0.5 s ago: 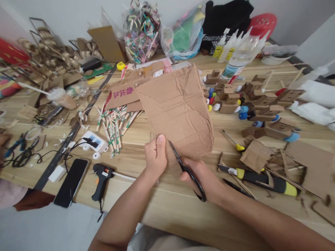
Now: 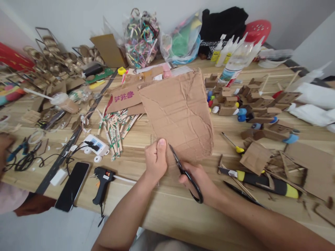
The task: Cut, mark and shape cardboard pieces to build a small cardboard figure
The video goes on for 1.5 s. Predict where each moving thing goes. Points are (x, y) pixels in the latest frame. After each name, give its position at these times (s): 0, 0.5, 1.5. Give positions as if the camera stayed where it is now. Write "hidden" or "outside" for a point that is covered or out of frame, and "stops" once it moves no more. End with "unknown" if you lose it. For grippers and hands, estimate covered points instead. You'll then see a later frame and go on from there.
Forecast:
rectangular brown cardboard sheet: (179, 119) (182, 121) (188, 121)

